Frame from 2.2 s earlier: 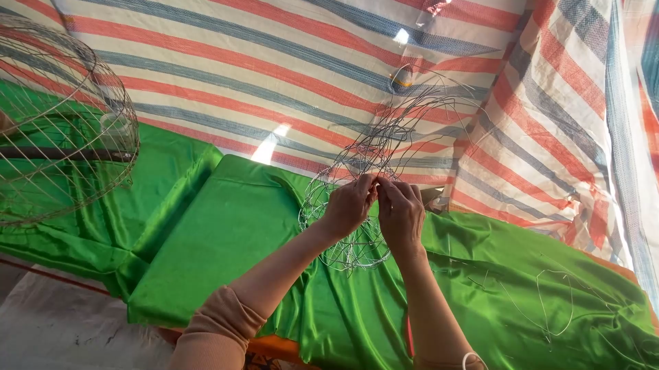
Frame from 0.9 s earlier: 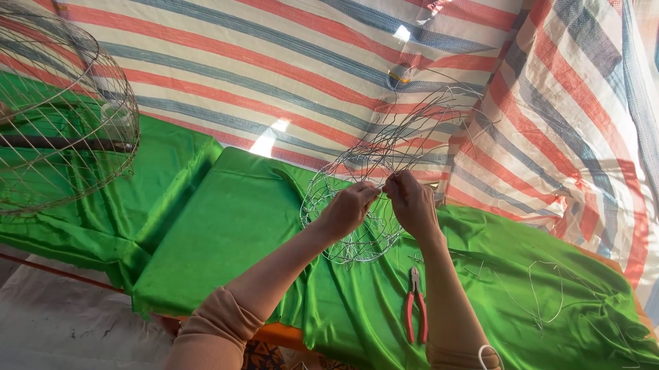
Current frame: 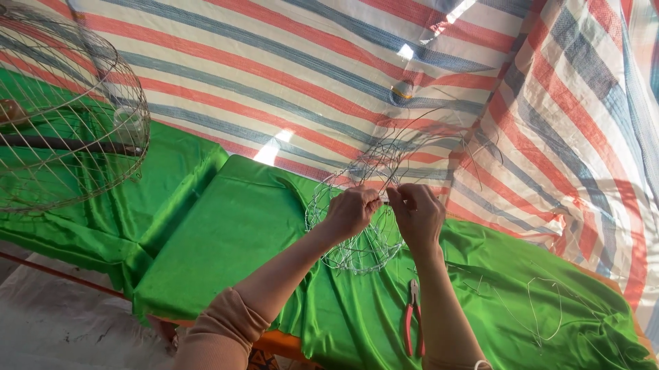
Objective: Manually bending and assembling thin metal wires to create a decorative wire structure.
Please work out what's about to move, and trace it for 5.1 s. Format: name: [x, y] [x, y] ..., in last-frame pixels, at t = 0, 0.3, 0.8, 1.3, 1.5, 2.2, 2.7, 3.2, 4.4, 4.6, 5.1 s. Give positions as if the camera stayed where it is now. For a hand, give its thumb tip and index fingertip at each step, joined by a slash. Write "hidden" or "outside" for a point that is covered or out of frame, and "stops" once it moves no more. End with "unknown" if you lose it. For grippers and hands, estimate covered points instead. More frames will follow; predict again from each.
silver wire mesh vase frame with loose ends: [373, 190] [375, 190] [373, 190] [369, 189] [369, 190] [376, 191] [378, 187] [377, 187] [364, 146] [371, 155] [368, 177]
left hand: [379, 201]/[379, 204] [384, 203]/[382, 206] [384, 204]/[381, 206] [377, 199]/[376, 200] [374, 198]/[373, 201] [382, 205]/[380, 204] [370, 205]/[374, 206] [371, 211]/[371, 209] [371, 121]/[362, 135] [374, 135]/[364, 147] [357, 158]/[354, 164]
right hand: [389, 189]/[400, 192] [408, 174]/[407, 182] [400, 183]/[407, 160] [409, 182]/[410, 175] [404, 186]/[402, 182] [405, 169]/[406, 168] [421, 173]/[412, 170] [413, 171]/[402, 167] [387, 251]/[393, 241] [383, 246]/[392, 236] [392, 254]/[390, 251]

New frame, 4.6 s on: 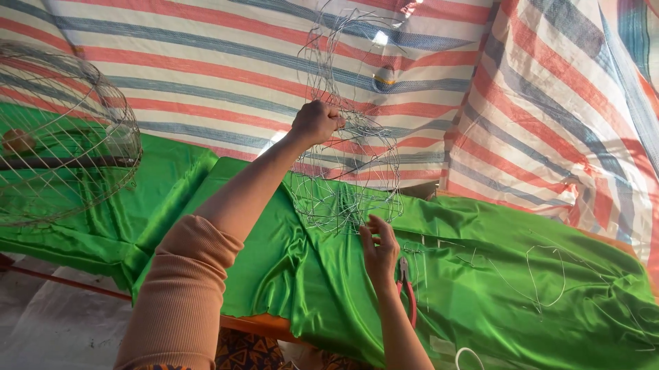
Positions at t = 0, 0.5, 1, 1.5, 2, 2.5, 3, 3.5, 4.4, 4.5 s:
silver wire mesh vase frame with loose ends: [341, 139] [344, 161] [340, 162] [337, 157] [337, 160] [337, 160] [346, 166] [351, 171] [320, 140] [320, 140]
left hand: [341, 118]/[333, 132] [333, 144]/[331, 151] [333, 150]/[330, 158] [329, 140]/[325, 150] [330, 145]/[326, 155] [336, 149]/[331, 157] [344, 162]/[339, 175] [342, 165]/[342, 180] [308, 115]/[306, 126] [309, 116]/[306, 125]
right hand: [362, 225]/[370, 214] [374, 233]/[372, 230] [367, 234]/[365, 232] [380, 237]/[383, 228] [364, 227]/[374, 210] [380, 226]/[379, 215] [363, 225]/[382, 200] [367, 221]/[377, 204] [375, 219]/[381, 206] [378, 218]/[383, 205]

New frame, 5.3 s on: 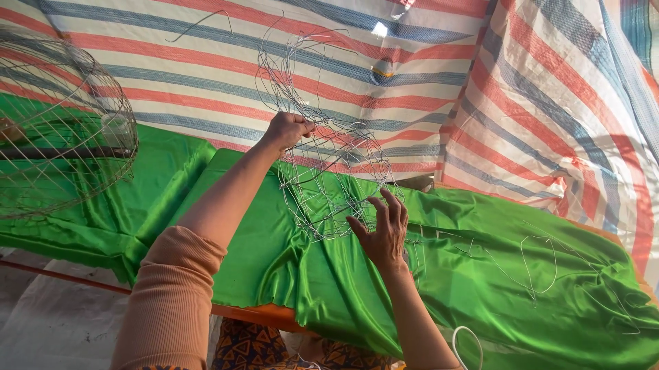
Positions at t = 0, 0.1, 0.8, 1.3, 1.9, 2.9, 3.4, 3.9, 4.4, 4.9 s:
silver wire mesh vase frame with loose ends: [325, 148] [326, 151] [324, 162] [327, 164] [334, 170] [343, 174] [345, 179] [350, 185] [347, 182] [343, 182]
left hand: [316, 124]/[313, 133] [316, 128]/[313, 139] [319, 143]/[313, 152] [322, 151]/[318, 160] [332, 161]/[327, 169] [345, 166]/[342, 175] [352, 176]/[346, 185] [358, 186]/[353, 195] [357, 186]/[357, 196] [352, 182]/[353, 194]
right hand: [345, 216]/[367, 197] [342, 213]/[362, 195] [367, 205]/[364, 195] [362, 210]/[369, 178] [362, 215]/[367, 178] [378, 212]/[366, 202] [372, 177]/[365, 168] [356, 163]/[362, 163] [362, 170]/[360, 168] [356, 174]/[360, 163]

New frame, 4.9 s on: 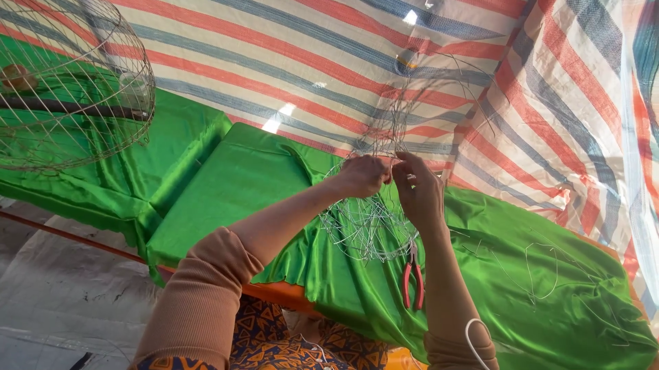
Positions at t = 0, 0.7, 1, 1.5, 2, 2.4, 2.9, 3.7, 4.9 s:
silver wire mesh vase frame with loose ends: [377, 173] [380, 171] [381, 169] [382, 170] [386, 172] [398, 172] [402, 170] [389, 171] [391, 183]
left hand: [383, 173]/[382, 185] [383, 171]/[392, 170] [390, 175]/[392, 171] [390, 174]/[387, 181] [382, 176]/[375, 184] [379, 187]/[378, 183] [383, 182]/[380, 184] [379, 178]/[388, 175] [389, 195]/[382, 206]
right hand: [396, 167]/[400, 155] [394, 179]/[398, 169] [402, 167]/[401, 158] [393, 158]/[398, 162] [386, 177]/[385, 173] [376, 192]/[384, 182] [384, 202]/[381, 189] [399, 184]/[378, 167] [363, 155]/[369, 148]

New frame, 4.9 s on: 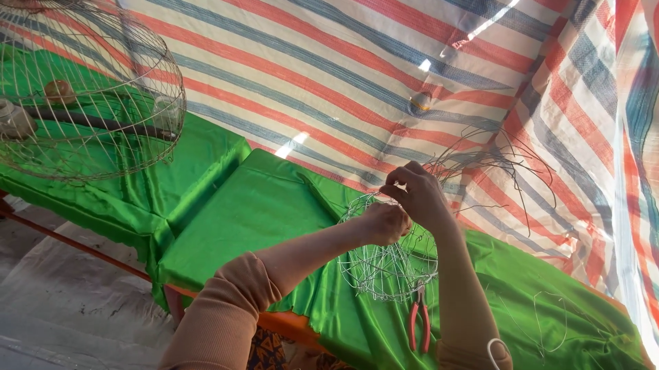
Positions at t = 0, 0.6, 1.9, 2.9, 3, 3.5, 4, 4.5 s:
silver wire mesh vase frame with loose ends: [406, 218] [406, 211] [405, 210] [400, 203] [400, 204] [398, 205] [408, 205] [408, 202]
left hand: [402, 229]/[394, 239] [398, 223]/[391, 227] [400, 219]/[398, 225] [406, 218]/[399, 223] [403, 217]/[397, 223] [401, 222]/[403, 224] stops
right hand: [381, 189]/[388, 183] [448, 179]/[445, 164] [383, 242]/[389, 207] [403, 256]/[392, 239] [395, 267]/[388, 247] [377, 283]/[380, 266] [374, 281]/[379, 264] [379, 298]/[393, 271]

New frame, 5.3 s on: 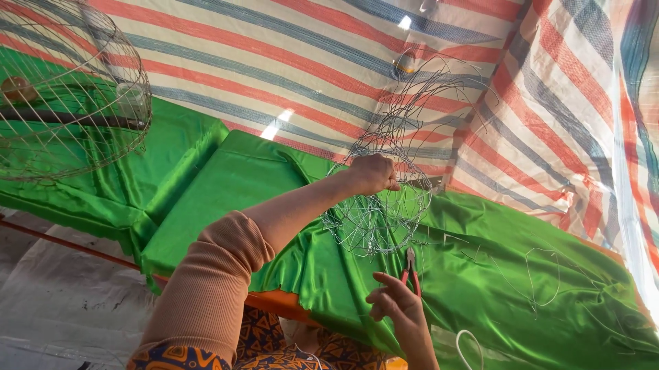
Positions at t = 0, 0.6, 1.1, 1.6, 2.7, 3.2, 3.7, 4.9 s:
left hand: [398, 190]/[381, 191] [374, 167]/[387, 157] [394, 173]/[380, 151] [402, 183]/[385, 178] [398, 187]/[388, 181] [399, 178]/[384, 178] [378, 189]/[386, 180] [388, 182]/[384, 180]
right hand: [378, 299]/[375, 276] [396, 295]/[396, 276] [394, 297]/[388, 281] [386, 307]/[386, 280] [391, 300]/[380, 294] [407, 306]/[397, 297] [433, 290]/[422, 284] [404, 220]/[401, 208]

